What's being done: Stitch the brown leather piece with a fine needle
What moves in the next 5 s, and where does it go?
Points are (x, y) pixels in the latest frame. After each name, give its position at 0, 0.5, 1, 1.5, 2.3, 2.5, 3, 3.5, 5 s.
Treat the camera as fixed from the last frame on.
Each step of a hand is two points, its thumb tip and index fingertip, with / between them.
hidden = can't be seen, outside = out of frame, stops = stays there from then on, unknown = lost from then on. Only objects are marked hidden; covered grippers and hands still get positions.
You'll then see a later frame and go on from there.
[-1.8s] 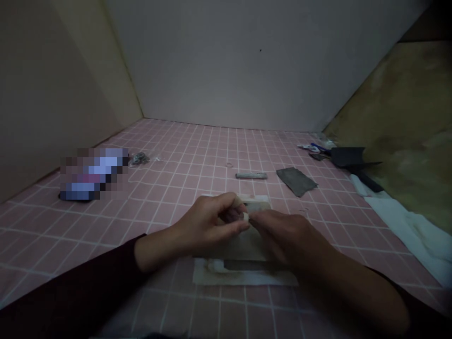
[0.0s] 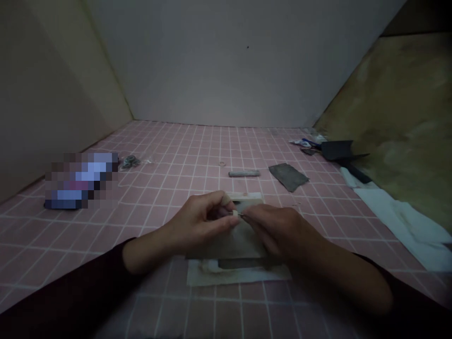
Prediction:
right hand: (255, 225)/(253, 232) (253, 226)/(250, 228) (255, 226)/(251, 229) (255, 225)/(253, 229) (252, 225)/(261, 242) (257, 227)/(251, 229) (257, 229)/(254, 233) stops

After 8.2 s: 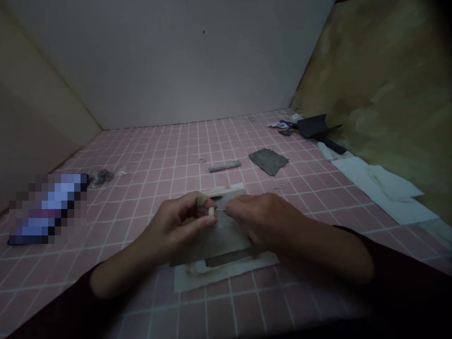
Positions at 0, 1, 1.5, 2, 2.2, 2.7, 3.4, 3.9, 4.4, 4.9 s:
fine metal needle: (220, 210) (222, 211) (223, 211) (223, 209) (220, 221) (221, 220) (222, 211) (220, 209) stops
right hand: (236, 220)/(233, 224) (240, 218)/(233, 223) (234, 219)/(231, 224) (234, 218)/(231, 225) (227, 225)/(234, 237) (227, 223)/(234, 235) (232, 218)/(228, 224) (234, 217)/(230, 223) (234, 217)/(233, 223) (239, 220)/(233, 222)

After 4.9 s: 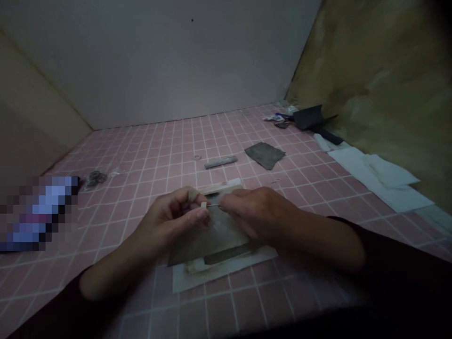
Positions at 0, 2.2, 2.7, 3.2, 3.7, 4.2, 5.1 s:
small cream-colored piece: (204, 205) (205, 212) (209, 216) (206, 214) (213, 215) (212, 215) (208, 208)
fine metal needle: (214, 205) (220, 214) (218, 216) (215, 217) (219, 219) (218, 219) (217, 212)
left hand: (210, 211)/(207, 211) (213, 224)/(210, 214) (215, 227)/(212, 218) (212, 222)/(212, 214) (213, 222)/(213, 215) (211, 222)/(210, 214) (211, 217)/(208, 213)
right hand: (236, 216)/(230, 218) (231, 221)/(225, 228) unknown

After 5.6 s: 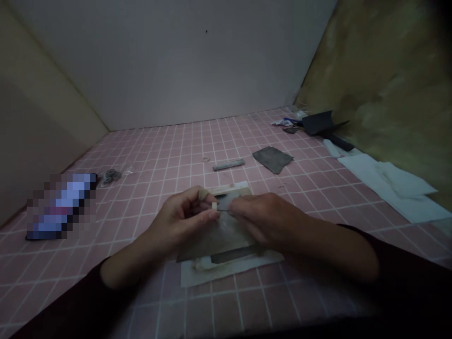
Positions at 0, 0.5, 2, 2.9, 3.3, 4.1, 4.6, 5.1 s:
small cream-colored piece: (214, 206) (214, 204) (214, 204) (214, 205) (216, 209) stops

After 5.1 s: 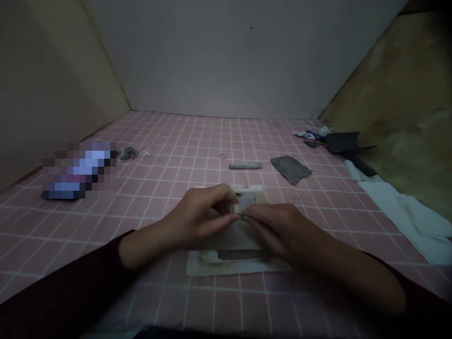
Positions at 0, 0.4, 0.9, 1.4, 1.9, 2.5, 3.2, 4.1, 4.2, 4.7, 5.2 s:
small cream-colored piece: (236, 208) (236, 207) (235, 206) (232, 205) (235, 208) (234, 207) (235, 208) (231, 197) stops
fine metal needle: (241, 214) (241, 207) (240, 207) (239, 207) (241, 208) (239, 208) (240, 214) (239, 204) (239, 210) (240, 210) (240, 206)
left hand: (237, 218)/(235, 212) (242, 214)/(235, 213) (241, 212)/(234, 212) (240, 211)/(232, 213) (239, 215)/(232, 214) (240, 213)/(232, 213) (236, 215)/(233, 210) (238, 206)/(232, 210) (239, 210)/(234, 205) (238, 209)/(233, 207) (237, 206)/(232, 206)
right hand: (253, 221)/(255, 232) (258, 220)/(249, 224) (259, 219)/(249, 220) (259, 219)/(249, 220) (254, 218)/(247, 222) (258, 218)/(249, 222) (249, 221)/(257, 233) (257, 217)/(250, 220) (254, 218)/(253, 228) (255, 220)/(250, 225) (255, 218)/(251, 223)

